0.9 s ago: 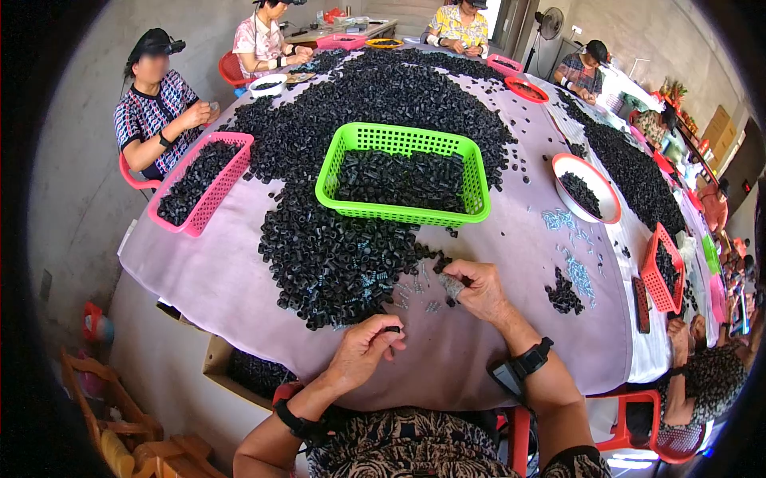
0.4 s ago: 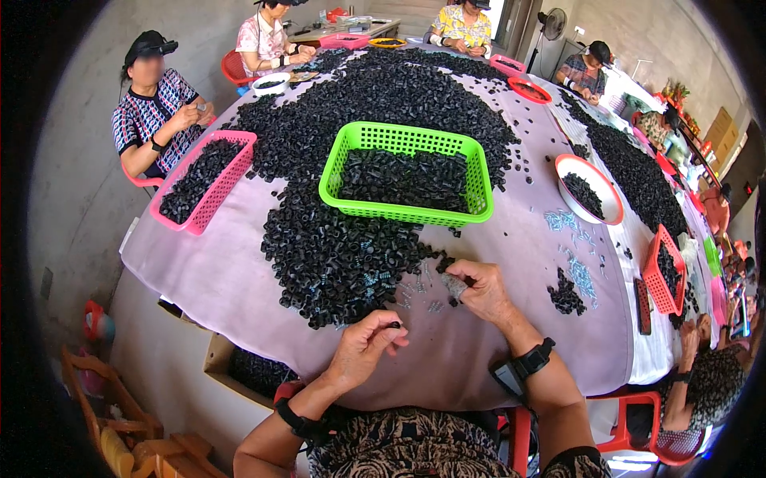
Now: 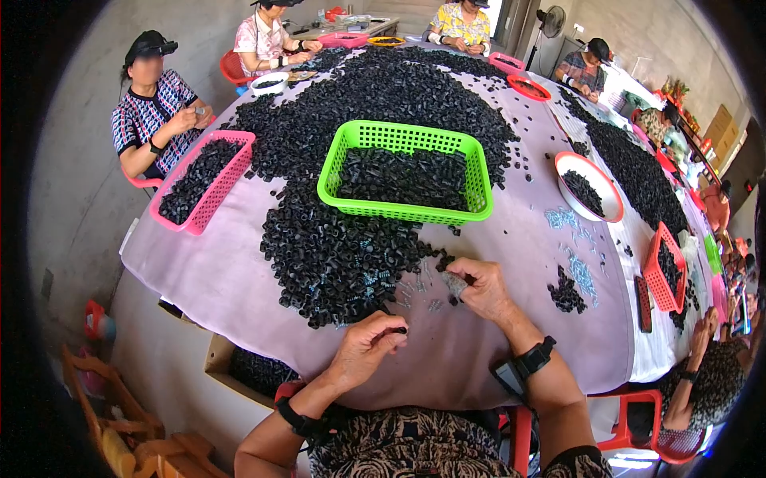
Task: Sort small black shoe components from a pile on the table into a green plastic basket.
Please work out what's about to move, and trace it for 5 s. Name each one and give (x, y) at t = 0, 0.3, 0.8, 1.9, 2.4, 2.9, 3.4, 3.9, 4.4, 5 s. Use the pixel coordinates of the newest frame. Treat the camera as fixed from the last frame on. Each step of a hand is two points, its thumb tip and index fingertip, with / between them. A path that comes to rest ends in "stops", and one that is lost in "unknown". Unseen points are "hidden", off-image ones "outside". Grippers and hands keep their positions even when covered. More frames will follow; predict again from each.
small metal pin: hidden hidden hidden hidden hidden hidden hidden (432, 304) (427, 307) (404, 324)
right hand: (450, 279)/(449, 274) (450, 279)/(450, 275) (476, 276)/(460, 264) (472, 277)/(459, 269) (462, 300)/(454, 292) (455, 289)/(449, 284) (458, 306)/(446, 300) (458, 310)/(446, 300) (453, 315)/(443, 301) (409, 330)/(409, 318)

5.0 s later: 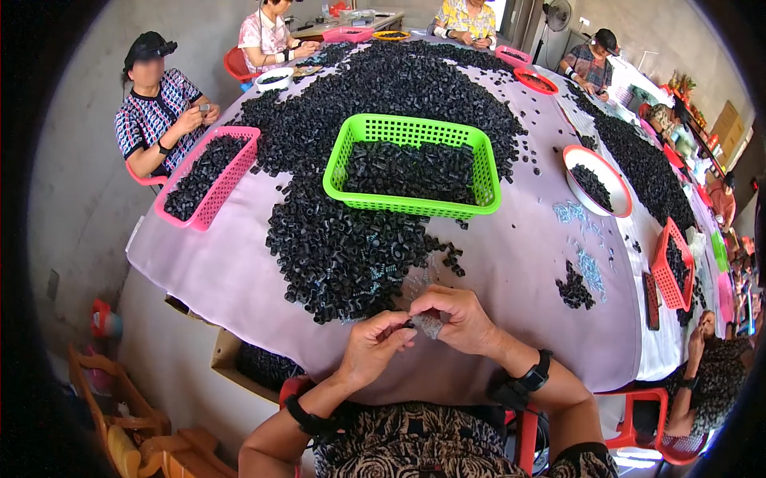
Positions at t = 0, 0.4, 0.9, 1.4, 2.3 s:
left hand: (411, 332)/(414, 319) (406, 328)/(408, 317) (404, 326)/(407, 317) (396, 318)/(400, 311) (400, 321)/(405, 310)
right hand: (416, 325)/(416, 312) (416, 325)/(411, 312) (423, 327)/(409, 311) (424, 312)/(412, 289) (460, 304)/(439, 292)

